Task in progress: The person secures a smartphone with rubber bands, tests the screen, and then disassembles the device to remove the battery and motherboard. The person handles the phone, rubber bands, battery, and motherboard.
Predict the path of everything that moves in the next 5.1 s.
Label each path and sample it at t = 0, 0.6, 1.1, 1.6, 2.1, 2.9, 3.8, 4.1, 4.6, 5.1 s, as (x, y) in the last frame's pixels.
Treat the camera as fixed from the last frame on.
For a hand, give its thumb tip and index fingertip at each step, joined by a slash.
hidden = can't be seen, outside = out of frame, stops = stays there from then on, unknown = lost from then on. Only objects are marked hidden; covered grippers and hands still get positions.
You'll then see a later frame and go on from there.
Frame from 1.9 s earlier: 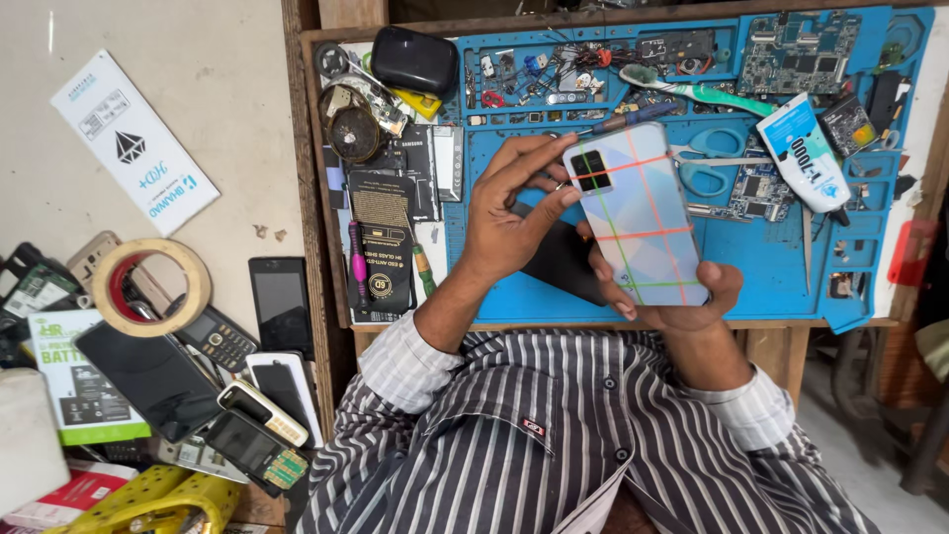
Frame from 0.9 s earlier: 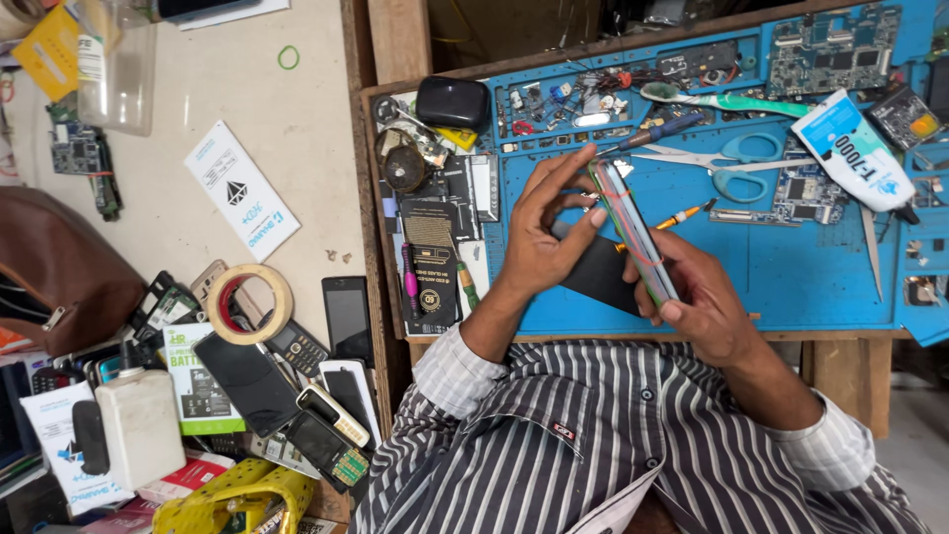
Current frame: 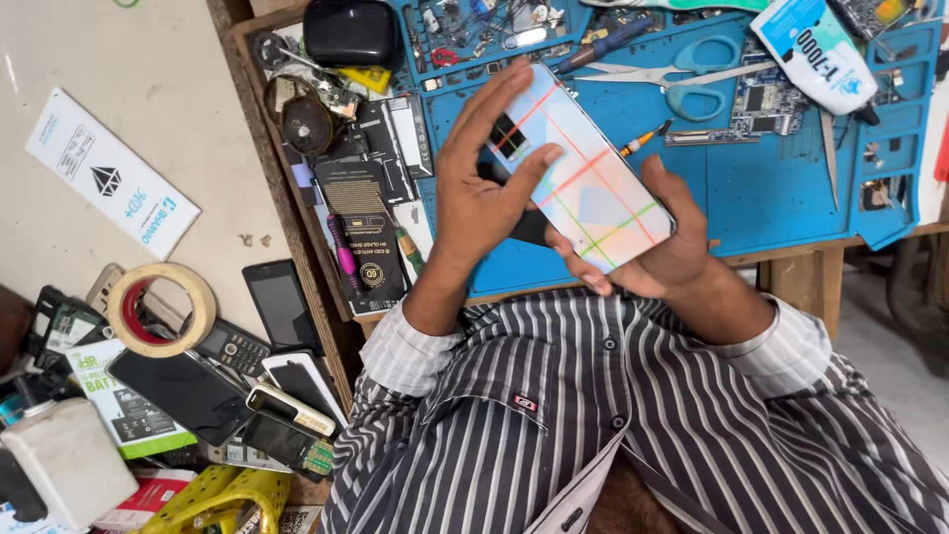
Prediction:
light blue smartphone wrapped in rubber bands: (581, 169) (589, 147) (770, 36) outside (936, 56) hidden hidden hidden hidden hidden
T-7000 glue tube: (814, 53) (814, 53) (814, 53) (814, 53) (814, 53) (811, 30) (813, 120) (704, 102) (641, 124) outside
black phone-shaped sheet: (525, 220) (525, 220) (525, 220) (560, 206) (551, 206) stops
orange precision screwdriver: (635, 144) (635, 144) (635, 144) (635, 144) (611, 123) hidden (627, 45) stops
small red plastic film: (943, 151) (943, 151) (943, 151) (943, 151) (943, 151) (943, 151) (943, 151) (943, 151) (943, 151) outside
left hand: (558, 150)/(526, 82) (499, 119)/(499, 75) (536, 157)/(528, 101) (580, 240)/(591, 194) (607, 134)/(621, 75) (619, 92)/(628, 64) (699, 176)/(741, 135) (673, 162)/(666, 150) (626, 165)/(623, 160) (640, 190)/(671, 99)
right hand: (664, 158)/(552, 177) (674, 129)/(548, 165) (878, 89)/(714, 66) outside/(914, 33) outside/(888, 26) (786, 126)/(834, 72) (805, 141)/(898, 68) (666, 183)/(683, 156) (630, 198)/(649, 207) (931, 100)/(915, 134)

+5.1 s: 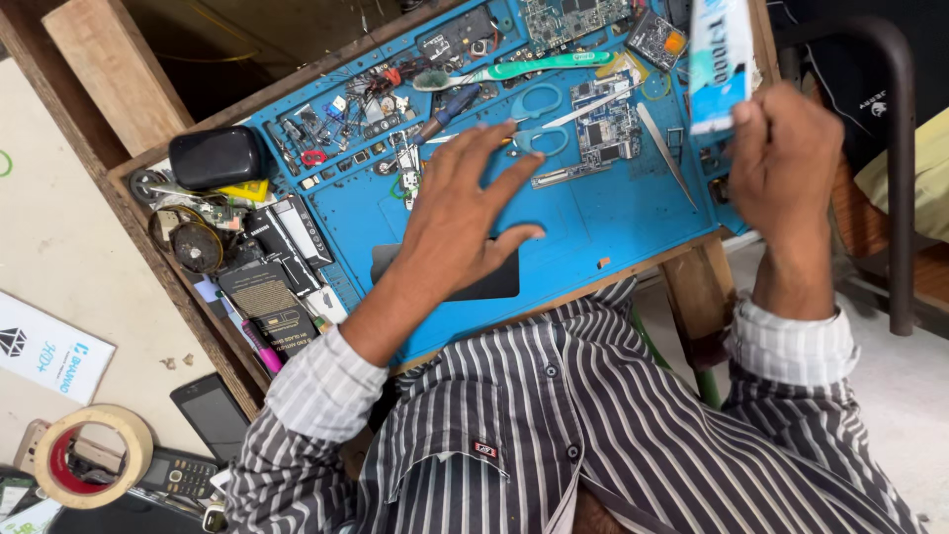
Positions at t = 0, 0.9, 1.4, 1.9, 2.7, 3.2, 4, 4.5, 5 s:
T-7000 glue tube: (719, 59) (529, 163) stops
small red plastic film: (780, 113) (790, 83) hidden hidden (713, 94) (676, 67) outside outside outside
left hand: (538, 237)/(536, 158) (562, 191)/(577, 120) (550, 203)/(578, 151) (537, 197)/(556, 150) (498, 183)/(511, 134) (368, 153)/(350, 87) (316, 283)/(277, 254) (335, 294)/(296, 268) (324, 299)/(259, 273)
right hand: (746, 106)/(747, 134) (772, 112)/(807, 87) (748, 60)/(743, 25) (757, 75)/(765, 56) (711, 105)/(710, 91) (711, 41)/(694, 2) outside outside outside

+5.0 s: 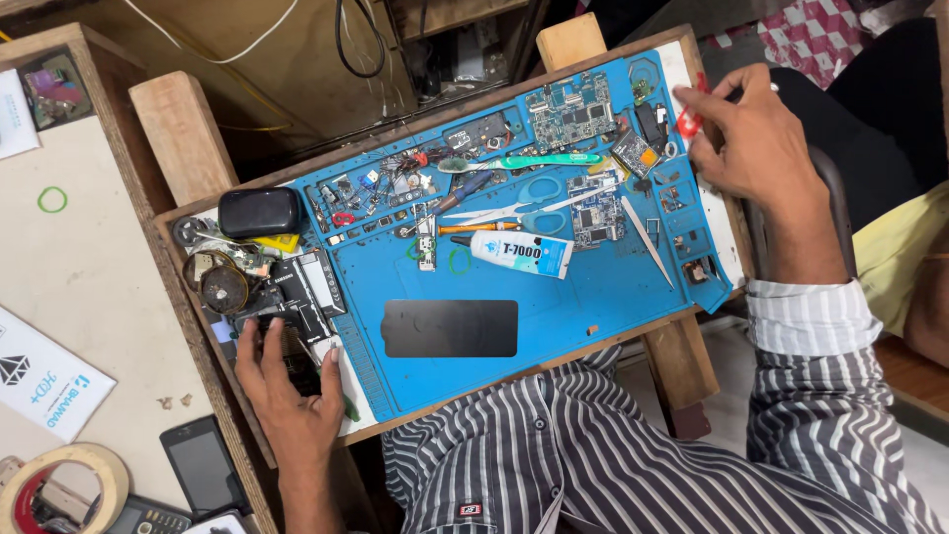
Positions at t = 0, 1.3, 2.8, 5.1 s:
black phone-shaped sheet: (449, 328) (449, 328) (449, 328) (443, 380)
roll of masking tape: (62, 498) (62, 498) (62, 498) outside
small red plastic film: (692, 113) (660, 170) (722, 182) (369, 386)
left hand: (330, 353)/(278, 322) (298, 400)/(212, 394) (361, 373)/(286, 354) outside
right hand: (701, 139)/(691, 101) (679, 186)/(670, 169) (730, 180)/(744, 174) (444, 379)/(413, 343)

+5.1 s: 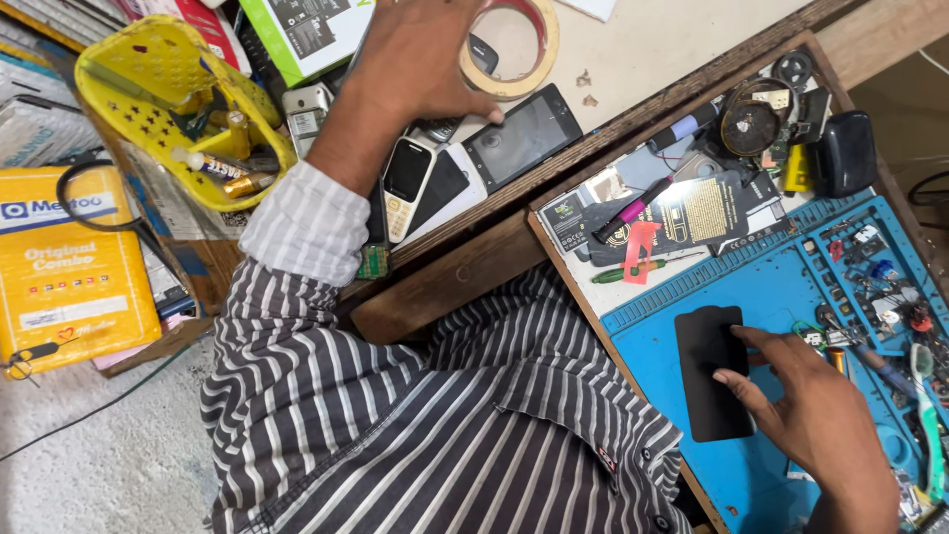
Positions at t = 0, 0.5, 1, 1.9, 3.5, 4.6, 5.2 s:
black phone-shaped sheet: (713, 372) (724, 366) (706, 376) hidden (653, 376) (693, 390) (727, 404)
roll of masking tape: (506, 42) (560, 25) hidden hidden hidden hidden hidden
bundle of circuit boards with rubber band: hidden hidden hidden outside hidden outside (737, 442)
left hand: (501, 107)/(496, 4) (529, 85)/(536, 53) outside outside outside outside (695, 388)/(757, 402)
right hand: (715, 374)/(744, 331) (724, 365)/(749, 323) (702, 348)/(719, 296) (711, 317)/(725, 264) (664, 410)/(691, 376) (692, 433)/(723, 407) (816, 530)/outside

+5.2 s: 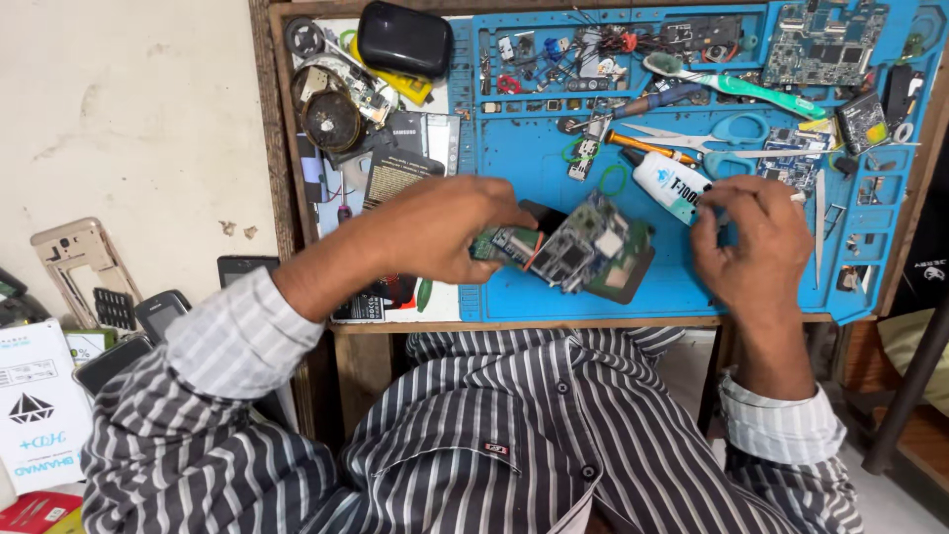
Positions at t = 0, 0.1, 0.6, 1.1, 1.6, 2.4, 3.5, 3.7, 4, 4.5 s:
T-7000 glue tube: (675, 187) (675, 187) (675, 187) (675, 187) (675, 187) (675, 187) (726, 154) (737, 139) stops
bundle of circuit boards with rubber band: (572, 248) (577, 263) (574, 265) (574, 265) (574, 265) (576, 268) (611, 190) (615, 189) (603, 194) (595, 178)
blue-handled scissors: (703, 144) (703, 144) (722, 167) (722, 180) (914, 112) (946, 162) stops
orange precision screwdriver: (649, 147) (649, 147) (658, 158) (666, 170) (872, 89) outside stops
small shiny phone part: (587, 148) (587, 148) (594, 133) (593, 107) (592, 72) (527, 60) stops
blue L-shaped circuit board: (789, 157) (789, 157) (789, 157) (789, 157) (789, 157) (811, 210) (789, 230) stops
left hand: (493, 272)/(533, 220) (503, 280)/(541, 230) (592, 168)/(623, 155) (587, 156)/(587, 134) (589, 112)/(609, 60) (540, 312)/(610, 243) (554, 318)/(603, 248) (555, 322)/(602, 250) (572, 282)/(602, 240) (577, 294)/(610, 257)
right hand: (701, 206)/(706, 199) (706, 198)/(712, 185) (721, 184)/(733, 159) (706, 198)/(720, 166) (876, 162)/(898, 156) (714, 213)/(733, 182) (777, 149)/(780, 142) (775, 123)/(770, 114) (933, 172)/(946, 154) (927, 194)/(935, 185)

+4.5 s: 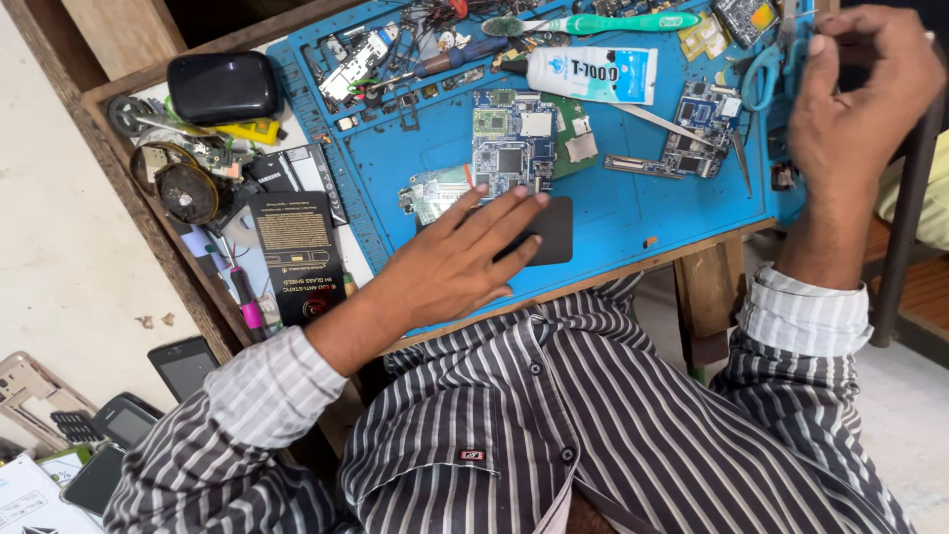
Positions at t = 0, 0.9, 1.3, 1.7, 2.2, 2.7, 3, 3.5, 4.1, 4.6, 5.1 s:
T-7000 glue tube: (590, 73) (590, 73) (590, 73) (590, 73) (590, 73) (590, 73) (548, 92) (504, 99) (538, 86) stops
bundle of circuit boards with rubber band: (507, 151) (504, 154) (503, 156) (501, 162) (479, 160) (515, 154) (515, 154) (515, 154) (573, 144) (507, 95) (532, 116)
dark blue screwdriver: (454, 58) (454, 58) (454, 58) (454, 58) (454, 58) (454, 58) (454, 58) (441, 95) (465, 57) stops
green and white toothbrush: (590, 24) (590, 24) (590, 24) (590, 24) (590, 24) (590, 24) (590, 24) (612, 80) (574, 38) stops
left hand: (508, 285)/(527, 237) (478, 253)/(498, 206) (486, 256)/(498, 209) (485, 260)/(496, 214) (483, 256)/(497, 211) (550, 404)/(576, 347) (637, 525)/(673, 519) (555, 415)/(574, 383) (482, 250)/(469, 200) (429, 220)/(439, 186) (501, 232)/(498, 184)
right hand: (830, 63)/(833, 52) (867, 28)/(862, 36) unknown

